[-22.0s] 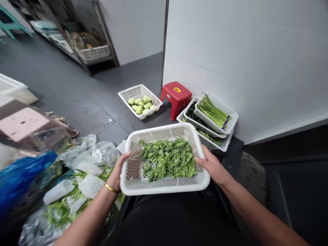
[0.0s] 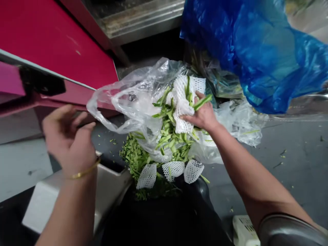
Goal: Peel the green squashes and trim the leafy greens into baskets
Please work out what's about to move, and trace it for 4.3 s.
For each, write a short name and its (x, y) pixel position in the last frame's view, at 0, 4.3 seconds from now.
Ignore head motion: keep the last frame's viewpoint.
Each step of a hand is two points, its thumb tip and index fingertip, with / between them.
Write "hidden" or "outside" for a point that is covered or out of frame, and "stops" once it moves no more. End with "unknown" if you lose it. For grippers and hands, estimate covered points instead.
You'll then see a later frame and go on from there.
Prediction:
bunch of green peels and white foam nets: (184, 103) (148, 121)
clear plastic bag with handles: (141, 99) (136, 109)
left hand: (105, 123)/(92, 108) (100, 136)/(104, 133)
right hand: (179, 115)/(186, 99) (161, 123)/(167, 110)

